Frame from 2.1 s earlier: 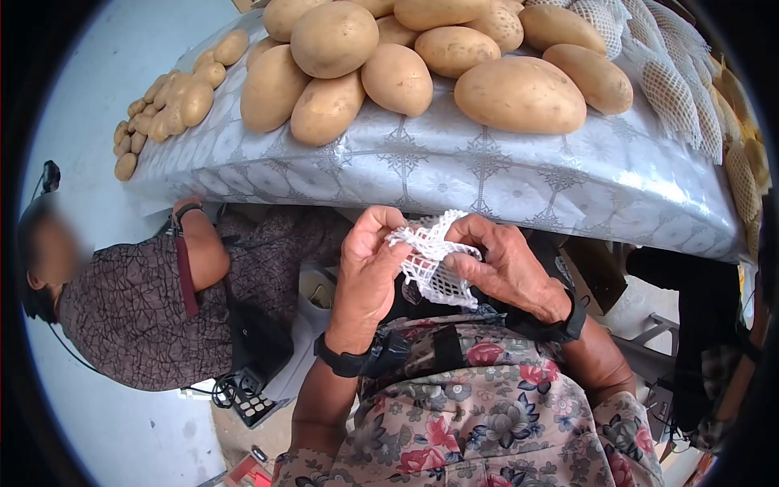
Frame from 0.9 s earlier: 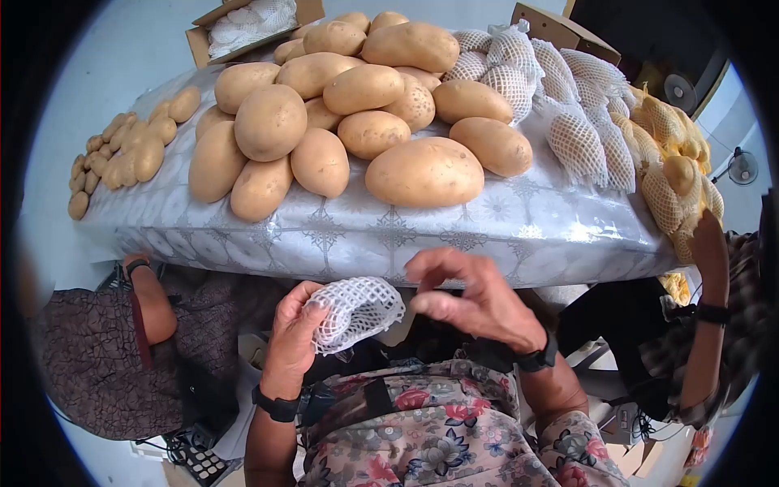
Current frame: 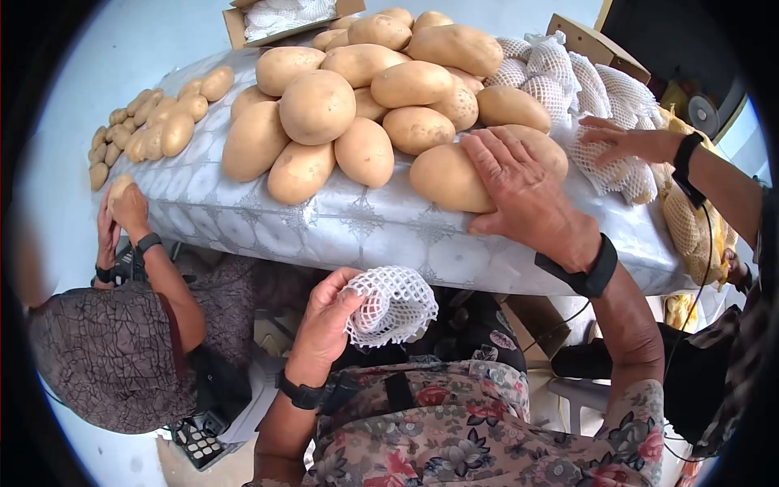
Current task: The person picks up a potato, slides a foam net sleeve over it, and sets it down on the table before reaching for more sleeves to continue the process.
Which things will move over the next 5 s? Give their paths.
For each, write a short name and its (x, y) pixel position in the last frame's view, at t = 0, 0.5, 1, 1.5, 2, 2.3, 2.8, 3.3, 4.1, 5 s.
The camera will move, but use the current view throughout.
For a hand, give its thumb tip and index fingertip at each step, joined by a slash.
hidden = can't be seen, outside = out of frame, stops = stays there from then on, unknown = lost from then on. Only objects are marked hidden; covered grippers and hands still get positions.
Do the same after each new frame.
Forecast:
white foam net sleeve: (389, 306) (384, 304) (373, 297) (378, 295) (372, 294) (366, 296) (360, 292) (340, 282) (379, 281) (405, 317)
large oblong potato: (463, 178) (462, 188) (494, 187) (564, 194) (562, 197) (567, 197) (594, 207) (401, 305) (382, 325) (421, 354)
left hand: (361, 288)/(368, 278) (359, 288)/(364, 278) (346, 278)/(352, 270) (349, 281)/(357, 271) (344, 279)/(351, 273) (338, 283)/(347, 273) (334, 278)/(343, 272) (333, 290)/(342, 284) (345, 308)/(363, 271) (386, 323)/(386, 315)
right hand: (478, 214)/(466, 138) (463, 210)/(451, 152) (494, 207)/(497, 145) (565, 200)/(602, 159) (574, 213)/(588, 150) (572, 198)/(593, 150) (626, 220)/(623, 185) (403, 348)/(424, 298) (409, 389)/(418, 284) (427, 362)/(416, 322)

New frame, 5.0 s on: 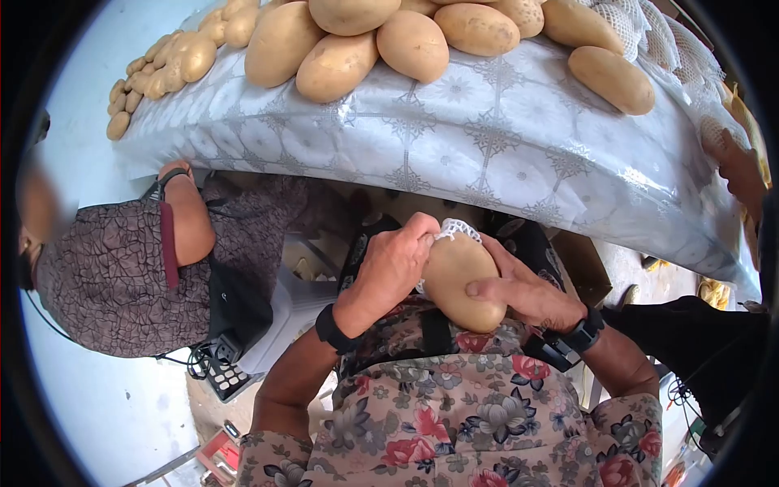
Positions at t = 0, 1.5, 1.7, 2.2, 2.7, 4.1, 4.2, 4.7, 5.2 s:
white foam net sleeve: (450, 234) (374, 128) (379, 127) (443, 148) (531, 165) (453, 148) (443, 148) (404, 125) (398, 119)
large oblong potato: (464, 281) (403, 169) (401, 178) (449, 190) (523, 202) (462, 178) (449, 175) (412, 153) (398, 128)
left hand: (427, 241)/(428, 231) (386, 200)/(414, 165) (391, 212)/(403, 164) (446, 245)/(420, 169) (466, 226)/(429, 168) (449, 252)/(435, 178) (436, 245)/(422, 171) (386, 223)/(398, 155) (368, 181)/(381, 148)
right hand: (472, 287)/(461, 243) (452, 163)/(457, 123) (461, 176)/(462, 153) (467, 274)/(474, 144) (531, 266)/(534, 175) (532, 226)/(524, 183) (524, 226)/(515, 204) (556, 164)/(531, 137) (402, 183)/(420, 100)

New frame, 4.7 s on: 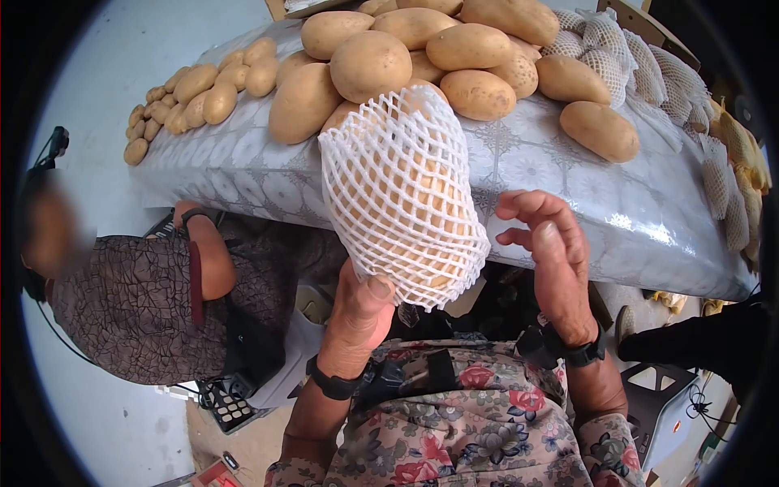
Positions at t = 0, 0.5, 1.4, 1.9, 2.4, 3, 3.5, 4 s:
white foam net sleeve: (404, 197) (399, 191) (428, 173) (438, 179) (451, 187) (455, 196) (428, 192) (386, 178)
large oblong potato: (410, 222) (399, 199) (430, 182) (445, 184) (456, 184) (461, 193) (429, 197) (388, 184)
left hand: (387, 283)/(400, 220) (374, 247)/(386, 212) (390, 225)/(387, 175) (348, 198)/(359, 189) (380, 229)/(386, 226) (396, 248)/(406, 237) (410, 242)/(395, 182) (377, 230)/(390, 188)
right hand: (534, 227)/(514, 202) (400, 252)/(419, 171) (431, 222)/(425, 176) (434, 219)/(443, 174) (450, 209)/(458, 168) (455, 216)/(461, 173) (419, 227)/(441, 171) (414, 199)/(434, 145)

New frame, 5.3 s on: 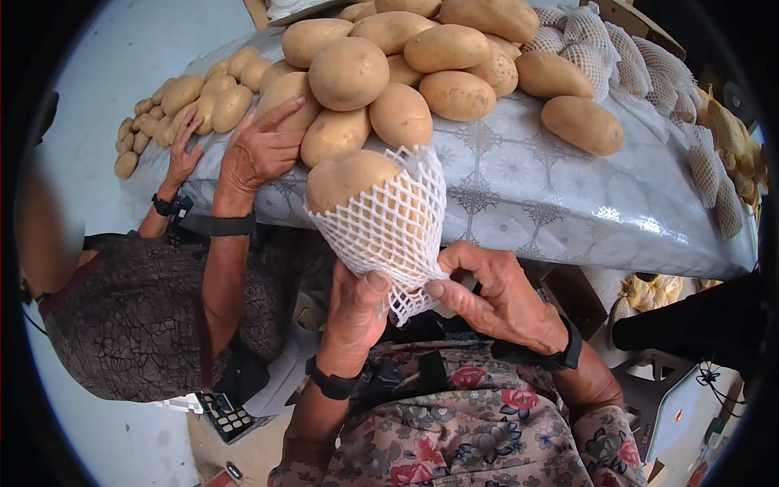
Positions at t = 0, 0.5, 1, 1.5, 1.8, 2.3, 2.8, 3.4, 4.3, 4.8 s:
white foam net sleeve: (387, 231) (392, 225) (402, 228) (446, 250) (486, 253) (534, 255) (535, 256) (530, 251) (502, 260) (488, 247)
large oblong potato: (375, 213) (378, 211) (395, 213) (449, 236) (491, 241) (536, 266) (541, 272) (539, 267) (509, 258) (493, 243)
left hand: (384, 278)/(389, 219) (388, 275)/(395, 215) (409, 272)/(404, 215) (453, 305)/(415, 221) (469, 316)/(444, 254) (505, 315)/(482, 267) (481, 301)/(476, 281) (464, 277)/(453, 262) (403, 270)/(423, 218) (498, 311)/(470, 234)
right hand: (434, 291)/(441, 280) (479, 236)/(468, 223) (460, 290)/(461, 202) (446, 263)/(463, 167) (521, 225)/(504, 176) (583, 222)/(529, 206) (583, 226)/(537, 205) (565, 225)/(524, 209) (543, 226)/(514, 191) (521, 280)/(523, 200)

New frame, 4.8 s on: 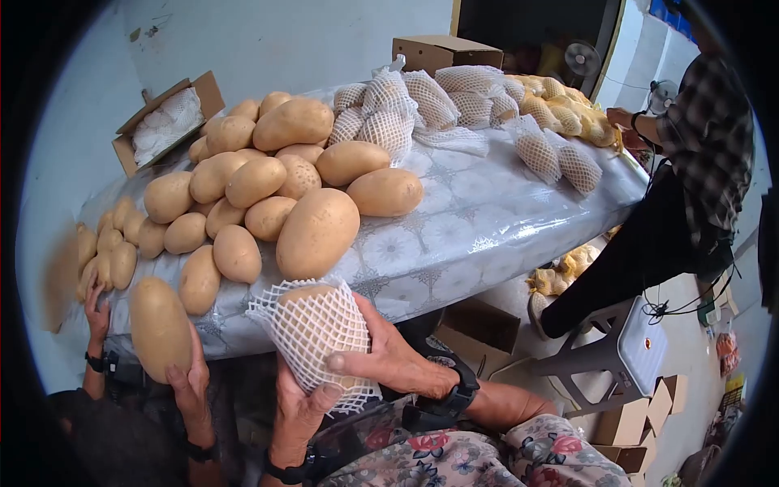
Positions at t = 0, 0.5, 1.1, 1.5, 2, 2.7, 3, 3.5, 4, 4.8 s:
white foam net sleeve: (319, 341) (475, 141) (468, 133) (475, 131) stops
large oblong potato: (320, 337) (475, 143) (468, 134) (476, 130) stops
large plump potato: (161, 329) (161, 329) (161, 329) (161, 329) (161, 329) (246, 170) (274, 135) (349, 73) (256, 319) (359, 282)
left hand: (335, 386)/(307, 334) (353, 381)/(358, 358) (347, 358)/(353, 337) (329, 355)/(341, 339) (312, 351)/(326, 337) (295, 334)/(310, 320) (291, 342)/(306, 334) (296, 333)/(313, 321) (216, 358)/(250, 293) (345, 376)/(316, 307)
right hand: (332, 362)/(334, 293) (488, 128)/(485, 121) (472, 133)/(486, 116) (396, 134)/(397, 103) (300, 197)/(264, 135) (281, 184)/(251, 137) (311, 111)/(332, 85) (439, 50)/(409, 62) (280, 340)/(288, 252) (401, 257)/(358, 259)

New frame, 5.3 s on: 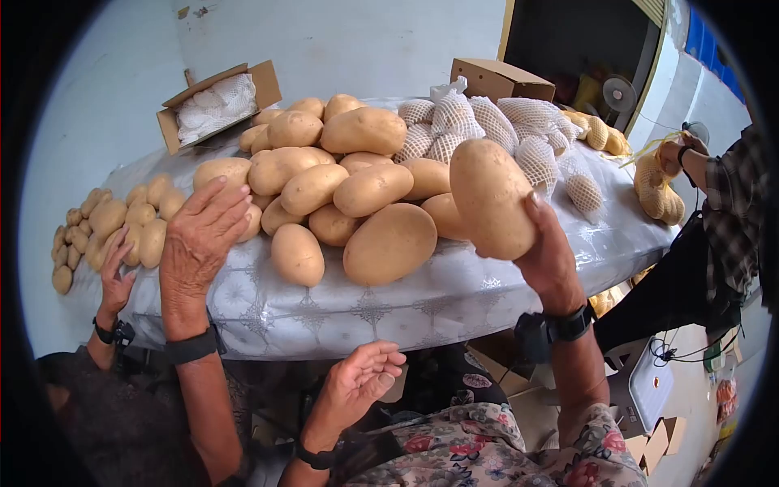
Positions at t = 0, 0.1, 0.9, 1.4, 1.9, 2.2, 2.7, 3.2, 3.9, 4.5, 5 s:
large plump potato: (492, 198) (487, 178) (398, 143) stops
white foam net sleeve: (501, 163) (501, 163) (501, 163) (501, 163) (501, 163) (501, 163) (501, 163) (501, 163) (556, 108) (442, 339) (407, 356)
left hand: (392, 376)/(392, 347) (388, 372)/(388, 345) (387, 356)/(387, 342) (390, 362)/(389, 348) (416, 371)/(410, 355) (366, 329)/(366, 314) (344, 280)/(340, 269) (336, 282)/(335, 273) (338, 281)/(337, 271) (392, 351)/(396, 315) (406, 377)/(384, 378)
right hand: (534, 194)/(500, 181) (520, 172)/(498, 158) (420, 135)/(431, 105) (526, 226)/(522, 216) (514, 253)/(510, 243) (519, 247)/(515, 236) (518, 168)/(518, 150) (539, 159)/(540, 146) (578, 119)/(566, 116) (473, 307)/(450, 305) (419, 399)/(424, 376)

